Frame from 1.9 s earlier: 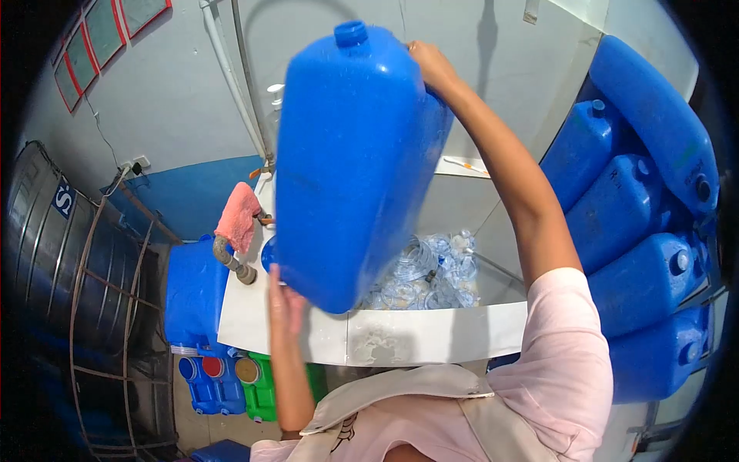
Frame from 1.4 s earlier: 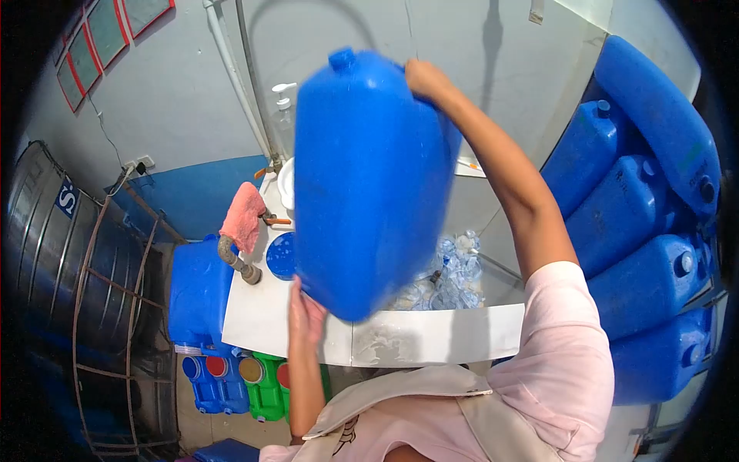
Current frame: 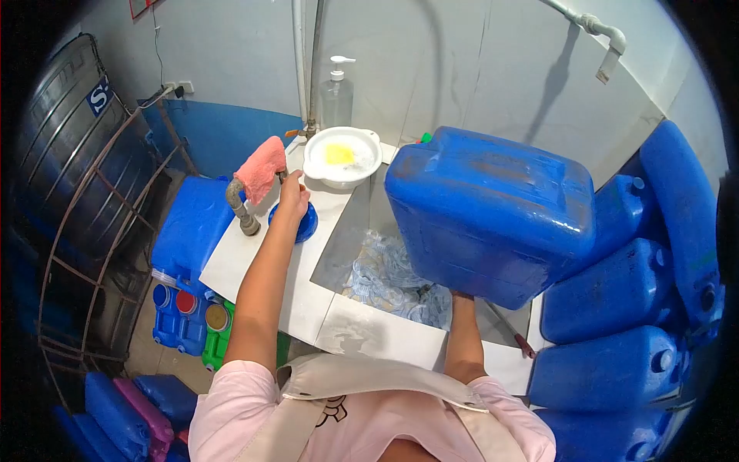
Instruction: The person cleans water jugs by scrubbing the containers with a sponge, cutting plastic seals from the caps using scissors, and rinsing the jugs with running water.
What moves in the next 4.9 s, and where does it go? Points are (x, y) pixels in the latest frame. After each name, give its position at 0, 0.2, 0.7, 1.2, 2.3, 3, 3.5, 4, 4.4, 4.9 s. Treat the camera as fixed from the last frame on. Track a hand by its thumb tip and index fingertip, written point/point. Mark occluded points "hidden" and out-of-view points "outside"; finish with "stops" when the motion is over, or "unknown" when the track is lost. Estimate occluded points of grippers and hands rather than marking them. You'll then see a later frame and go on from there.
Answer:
scuffed blue water jug: (487, 217) (496, 221) (502, 226) (510, 230) (511, 231) (493, 206) (511, 211) (451, 270) (457, 298) (456, 301)
large blue screw lid: (294, 222) (294, 222) (294, 222) (294, 222) (294, 222) (294, 222) (294, 222) (298, 219) (334, 198) (409, 199)
translucent round lid liner: hidden hidden hidden hidden hidden hidden hidden hidden (338, 197) (411, 199)
left hand: (298, 173)/(299, 174) (288, 158)/(289, 161) (292, 156)/(289, 152) (297, 160)/(289, 154) (300, 168)/(286, 160) (359, 188)/(344, 168) (362, 202)/(356, 186) (311, 238)/(306, 195) (329, 182)/(344, 179) (412, 188)/(425, 197)
right hand: (481, 262)/(469, 247) (474, 261)/(465, 248) (481, 263)/(471, 251) (483, 267)/(475, 253) (480, 265)/(473, 253) (470, 258)/(474, 246) (504, 274)/(515, 262) (521, 265)/(533, 258) (503, 311)/(509, 291) (445, 155)/(443, 158)

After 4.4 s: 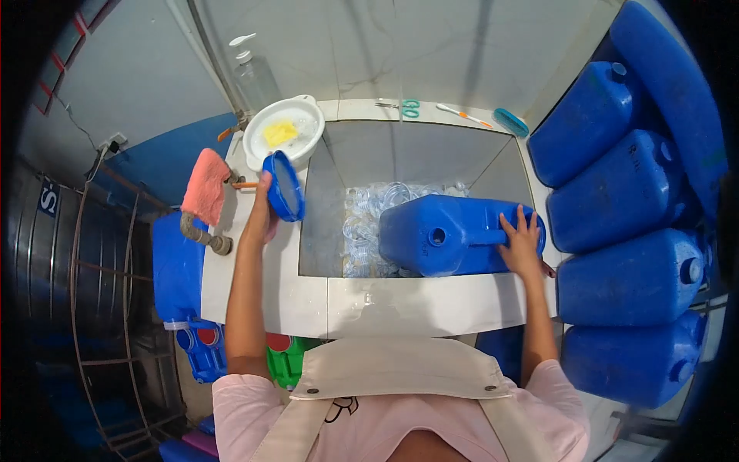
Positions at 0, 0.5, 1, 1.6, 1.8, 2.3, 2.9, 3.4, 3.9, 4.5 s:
large blue screw lid: (284, 186) (367, 152) (393, 142) (376, 161) (388, 155) (395, 158) (384, 155) (390, 121) (395, 115) (395, 114)
translucent round lid liner: (285, 186) (370, 149) (371, 153) (372, 159) (388, 152) (356, 167) (343, 161) (354, 161) (360, 159) (371, 156)
left hand: (267, 175)/(285, 162) (367, 137)/(384, 142) (393, 124)/(391, 124) (364, 136)/(368, 133) (372, 143)/(377, 124) (347, 127)/(347, 134) (373, 137)/(370, 142) (385, 140)/(385, 138) (367, 120)/(355, 130) (373, 132)/(378, 139)
right hand: (508, 240)/(508, 217) (389, 90)/(388, 94) (387, 85)/(383, 87) (371, 119)/(357, 140) (387, 111)/(364, 128) (405, 119)/(384, 135) (388, 99)/(384, 102) (387, 89)/(385, 95) (406, 135)/(395, 128) (407, 138)/(391, 126)

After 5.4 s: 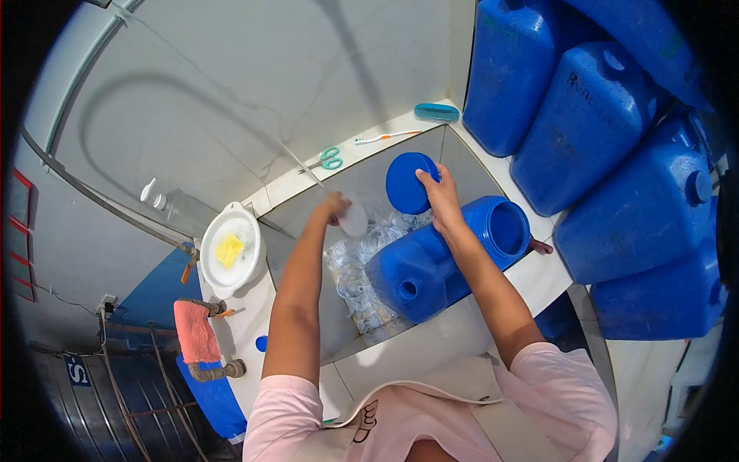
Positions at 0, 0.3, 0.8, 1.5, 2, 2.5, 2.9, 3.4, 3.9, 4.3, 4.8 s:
scuffed blue water jug: (439, 263) (439, 263) (439, 263) (439, 263) (439, 263) (439, 263) (439, 263) (439, 263) (439, 263) (439, 263) (406, 279)
large blue screw lid: (412, 182) (402, 221) (527, 227) (512, 258) (502, 257) (503, 242) (512, 259) (540, 288) (553, 291) (549, 291) (450, 392)
translucent round lid liner: (352, 217) (359, 166) hidden hidden hidden hidden hidden hidden hidden hidden hidden
small blue spout cap: (263, 343) (263, 343) (263, 343) (262, 340) (311, 238) (353, 207) (391, 273) (409, 286) (416, 295) hidden hidden
left hand: (355, 199)/(348, 201) (353, 156)/(344, 148) (363, 210)/(372, 208) (279, 348)/(267, 334) (304, 232)/(312, 231) (347, 205)/(354, 204) (393, 277)/(388, 263) (417, 276)/(397, 296) (426, 302)/(417, 286) (466, 299)/(460, 272) (389, 316)/(377, 305)
right hand: (422, 170)/(428, 162) (425, 207)/(413, 187) (523, 190)/(523, 166) (492, 198)/(505, 188) (491, 204)/(502, 189) (490, 214)/(497, 194) (500, 212)/(513, 201) (490, 225)/(501, 199) (491, 225)/(504, 199) (491, 223)/(504, 199) (485, 218)/(485, 187)

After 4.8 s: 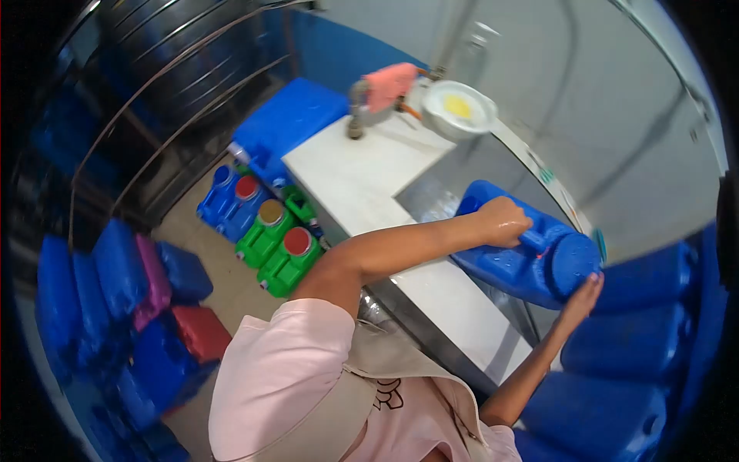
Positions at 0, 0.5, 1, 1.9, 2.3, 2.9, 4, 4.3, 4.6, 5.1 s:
scuffed blue water jug: (522, 248) (137, 156) (84, 201) (132, 223) (127, 219) (124, 201) hidden hidden hidden hidden
large blue screw lid: (575, 264) (101, 63) (72, 178) (119, 206) (119, 206) (120, 195) hidden hidden hidden hidden
bright blue water jug with sealed lid: (218, 196) (218, 196) (218, 196) (218, 196) (218, 196) (215, 199) (195, 197) (529, 296) (549, 272) (534, 279)
small dark blue spout cap: hidden hidden hidden hidden (130, 195) (147, 188) (141, 374) (460, 457) (573, 336) hidden
clear printed plastic cap seal: hidden hidden hidden hidden hidden hidden (201, 382) (471, 423) (528, 280) hidden
left hand: (510, 240)/(514, 228) (121, 171)/(128, 159) (96, 206)/(95, 209) (105, 239)/(98, 242) (105, 239)/(99, 242) (104, 233)/(99, 232) (129, 213)/(129, 192) (447, 318)/(471, 316) (513, 298)/(529, 285) (510, 262)/(509, 252)
right hand: (593, 276)/(600, 273) (92, 214)/(93, 182) (87, 208)/(91, 205) (145, 232)/(146, 231) (141, 236)/(143, 234) (200, 191)/(205, 181) (256, 308)/(275, 302) (569, 377)/(572, 375) (571, 277)/(569, 282) (542, 272)/(539, 274)

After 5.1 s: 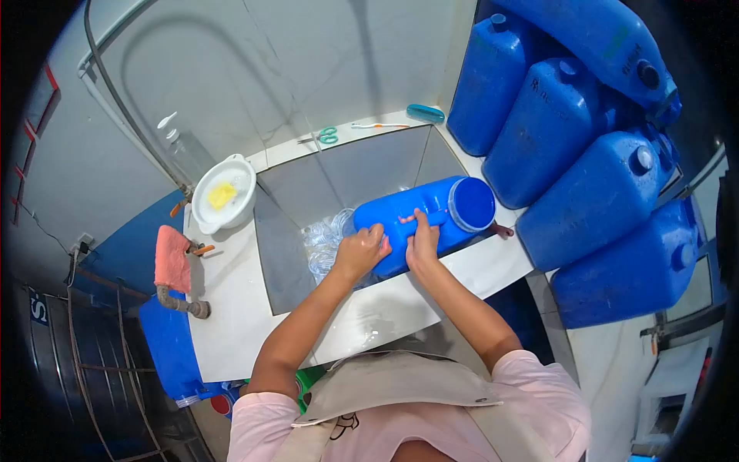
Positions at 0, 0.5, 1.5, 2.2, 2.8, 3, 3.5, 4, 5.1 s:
bright blue water jug with sealed lid: (418, 222) (441, 209) (414, 197) (419, 220) (425, 229) stops
small dark blue spout cap: hidden hidden (393, 180) (398, 209) (337, 230) (328, 236) (354, 230) (385, 222) (455, 255)
teal-handled scissors: (321, 137) (321, 137) (322, 138) (370, 169) (370, 250) (359, 252) (393, 231) (392, 252) (455, 246)
clear printed plastic cap seal: hidden hidden (384, 242) (376, 240) (330, 221) (329, 219) (351, 219) (370, 209) (427, 239)
left hand: (387, 241)/(376, 238) (389, 242)/(380, 241) (384, 229)/(364, 239) (389, 245)/(371, 241) (336, 228)/(328, 220) (334, 228)/(326, 219) (360, 230)/(350, 221) (375, 219)/(366, 211) (426, 244)/(420, 233)
right hand: (416, 210)/(415, 214) (406, 192)/(417, 205) (331, 138)/(329, 136) (383, 172)/(384, 168) (375, 245)/(377, 275) (367, 242)/(359, 275) (400, 231)/(384, 257) (405, 247)/(389, 277) (456, 247)/(437, 266)

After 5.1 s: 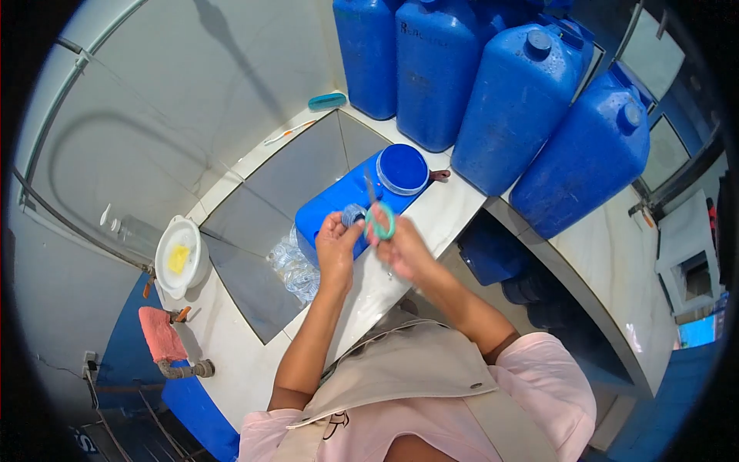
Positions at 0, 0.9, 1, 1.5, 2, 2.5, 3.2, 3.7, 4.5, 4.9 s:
bright blue water jug with sealed lid: (356, 203) (356, 203) (356, 203) (356, 203) (356, 203) (356, 203) (307, 251) (300, 263) stops
small dark blue spout cap: (352, 216) (331, 236) (329, 238) (319, 248) (315, 232) (292, 241) (221, 312) stops
teal-handled scissors: (376, 208) (285, 242) (285, 237) (304, 208) (297, 188) (316, 151) (325, 162) (333, 172) (244, 241) (325, 186)
clear printed plastic cap seal: (352, 214) (287, 250) (288, 245) (318, 233) (313, 214) (305, 149) (298, 170) hidden hidden hidden
left hand: (353, 219)/(344, 212) (289, 248)/(291, 240) (295, 248)/(296, 241) (318, 238)/(307, 218) (316, 228)/(305, 211) (289, 243)/(284, 227) (290, 241)/(276, 230) (318, 234)/(286, 228) (324, 274)/(307, 282) (302, 271)/(286, 282)
right hand: (377, 209)/(370, 234) (304, 244)/(297, 229) (305, 241)/(298, 225) (315, 215)/(315, 199) (309, 194)/(309, 179) (324, 155)/(327, 145) (316, 164)/(330, 175) (326, 187)/(335, 188) (244, 242)/(253, 249) (314, 201)/(312, 203)

